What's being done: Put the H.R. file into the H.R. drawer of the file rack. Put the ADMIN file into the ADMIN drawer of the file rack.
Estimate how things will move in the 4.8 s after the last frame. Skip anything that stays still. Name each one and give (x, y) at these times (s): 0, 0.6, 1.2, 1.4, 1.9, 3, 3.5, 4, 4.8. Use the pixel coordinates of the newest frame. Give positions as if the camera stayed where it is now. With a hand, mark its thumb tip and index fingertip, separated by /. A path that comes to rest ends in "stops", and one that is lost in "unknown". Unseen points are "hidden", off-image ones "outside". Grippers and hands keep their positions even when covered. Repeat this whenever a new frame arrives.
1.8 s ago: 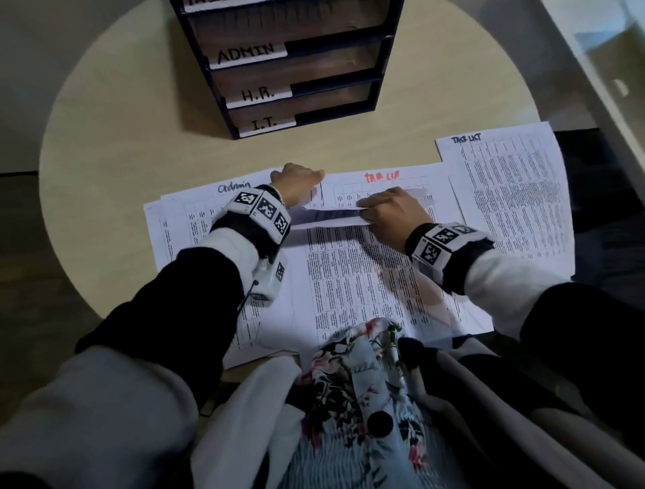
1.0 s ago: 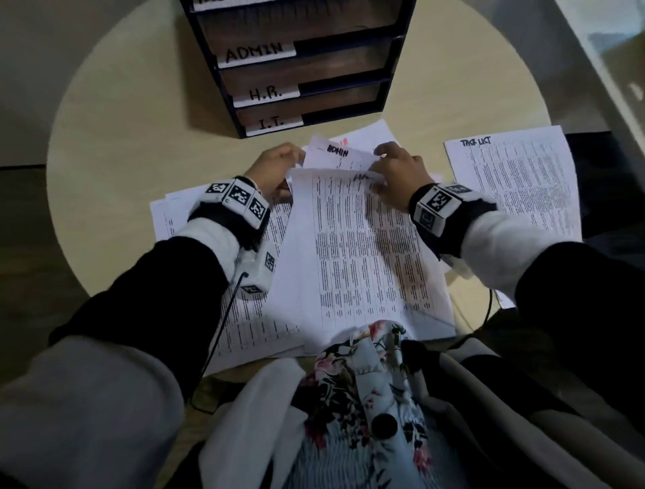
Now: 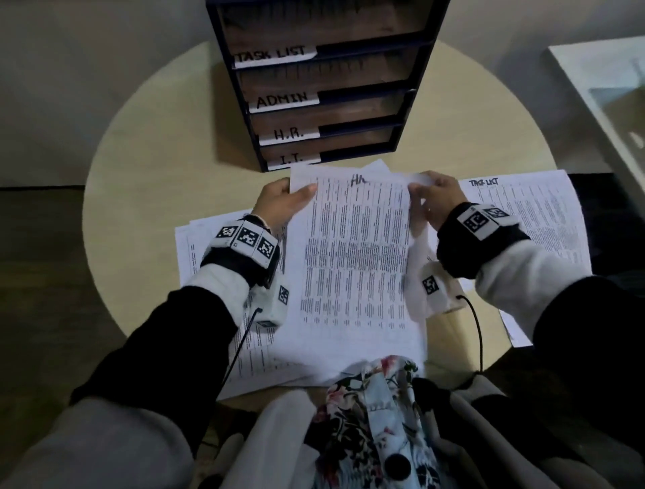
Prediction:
printed sheet marked H.R.: (353, 264) (350, 190) (338, 129) (328, 115) hidden hidden hidden hidden hidden
printed sheet with small ADMIN heading: (351, 272) (351, 272) (351, 272) (351, 272) (351, 272) (360, 284) (372, 303) (369, 309) (364, 310)
printed sheet with cursive admin heading: (252, 348) (252, 348) (252, 348) (252, 348) (252, 348) (252, 348) (272, 306) (266, 313) (273, 308)
left hand: (317, 182)/(309, 186) (292, 151)/(289, 156) (256, 143)/(268, 133) (270, 148)/(285, 138) (285, 143)/(284, 129) (322, 213)/(331, 212) (271, 228)/(263, 217) (284, 238)/(269, 205) (272, 246)/(221, 215)
right hand: (409, 191)/(411, 189) (408, 203)/(401, 198) (392, 155)/(389, 143) (379, 120)/(384, 109) (366, 96)/(370, 100) (362, 256)/(369, 200) (370, 239)/(368, 234) (357, 236)/(358, 235) (351, 236)/(342, 235)

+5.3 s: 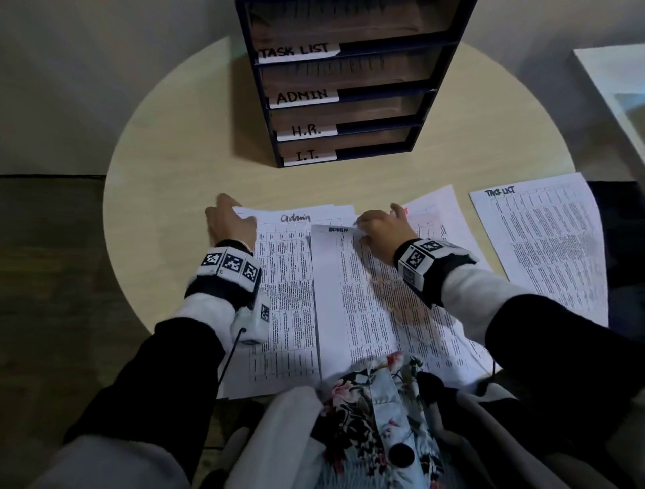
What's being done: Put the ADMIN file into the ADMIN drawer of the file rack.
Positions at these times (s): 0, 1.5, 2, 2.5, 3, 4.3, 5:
printed sheet with small ADMIN heading: (378, 302) (366, 296) (339, 121) (331, 40) (365, 139) (351, 87) hidden
printed sheet with cursive admin heading: (285, 297) (296, 164) hidden hidden hidden hidden hidden
left hand: (249, 218)/(236, 206) (248, 84)/(239, 80) outside/(320, 47) outside (323, 145)/(311, 134) (283, 101)/(291, 109) (315, 108)/(302, 93)
right hand: (370, 235)/(359, 231) (360, 228)/(354, 227) (352, 3)/(360, 14) outside (418, 102)/(426, 90) (413, 102)/(411, 85) (409, 75)/(413, 78)

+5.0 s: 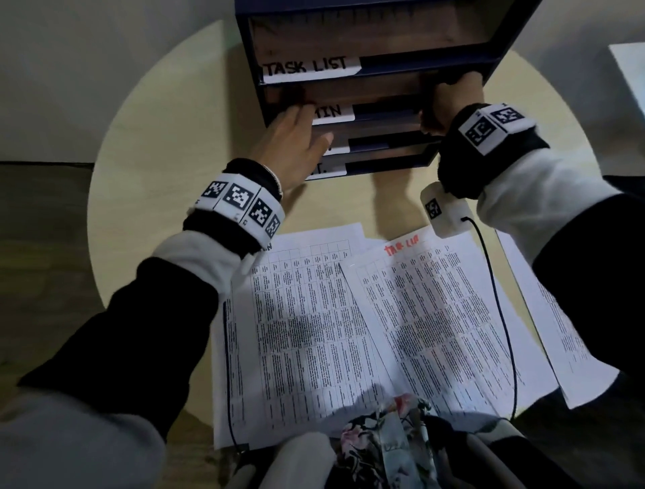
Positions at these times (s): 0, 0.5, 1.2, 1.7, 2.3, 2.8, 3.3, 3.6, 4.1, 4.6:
printed sheet with bold ADMIN heading: (312, 333) (312, 333) (309, 317) (309, 330) (319, 338) (310, 231) (333, 174) (347, 198) (364, 181) (372, 142)
left hand: (327, 129)/(311, 107) (276, 204)/(269, 188) (248, 262)/(222, 250) (287, 294)/(280, 292) (264, 241)/(248, 243) (285, 219)/(273, 206) (275, 170)/(273, 158) (309, 202)/(297, 191) (305, 164)/(300, 181) (297, 104)/(297, 109)
right hand: (435, 88)/(441, 94) (400, 154)/(417, 133) (345, 279)/(334, 236) (339, 282)/(329, 229) (341, 267)/(340, 275) (368, 143)/(370, 154) (406, 213)/(397, 200) (416, 233)/(405, 216) (438, 209)/(432, 185) (439, 180)/(437, 165)

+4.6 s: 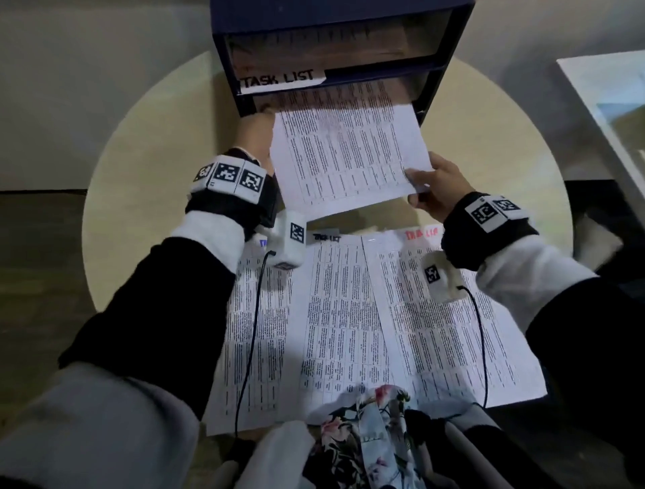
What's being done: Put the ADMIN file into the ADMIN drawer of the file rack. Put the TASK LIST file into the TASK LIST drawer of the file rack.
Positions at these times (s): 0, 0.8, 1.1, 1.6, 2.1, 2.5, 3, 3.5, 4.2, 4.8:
printed sheet with bold ADMIN heading: (345, 146) (346, 104) hidden hidden hidden hidden hidden hidden hidden hidden
printed sheets marked TASK LIST: (388, 323) (388, 323) (388, 323) (388, 323) (388, 323) (381, 321) (373, 322) (351, 318) (326, 341) (345, 307)
left hand: (274, 113)/(276, 120) (283, 125)/(293, 121) (304, 126)/(300, 111) (287, 115)/(280, 123) (334, 198)/(307, 163) (337, 271)/(288, 228) (330, 261)/(295, 230) (302, 230)/(307, 236) (267, 255)/(227, 254) (334, 231)/(327, 232)
right hand: (406, 176)/(402, 161) (399, 114)/(411, 97) (388, 99)/(396, 87) (396, 102)/(392, 112) (408, 189)/(400, 181) (406, 250)/(395, 224) (396, 252)/(395, 250) (354, 241)/(351, 239) (357, 325)/(335, 316) (359, 217)/(358, 209)

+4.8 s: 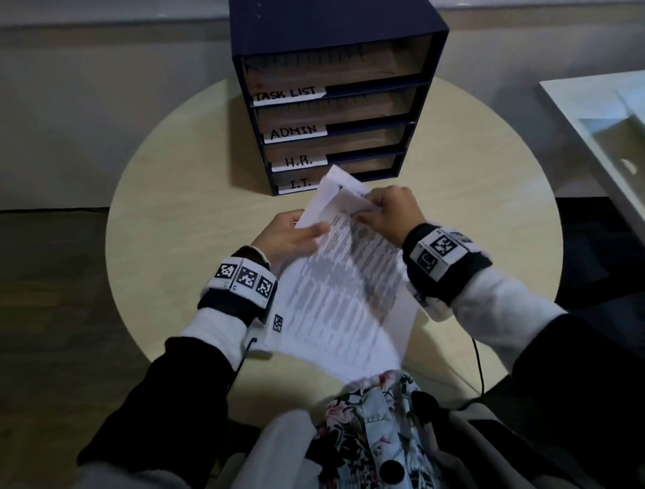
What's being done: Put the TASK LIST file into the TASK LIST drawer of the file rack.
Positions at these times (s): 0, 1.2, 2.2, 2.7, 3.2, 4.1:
printed sheets marked TASK LIST: (343, 282) (366, 171) (341, 67) hidden hidden hidden
left hand: (334, 223)/(328, 227) (315, 159)/(312, 150) (244, 56)/(275, 67) (304, 85)/(290, 88) (276, 82)/(280, 85) (289, 85)/(283, 94)
right hand: (357, 212)/(357, 207) (423, 146)/(429, 138) (418, 95)/(417, 80) (399, 57)/(388, 56) (387, 56)/(371, 65) (371, 67)/(385, 79)

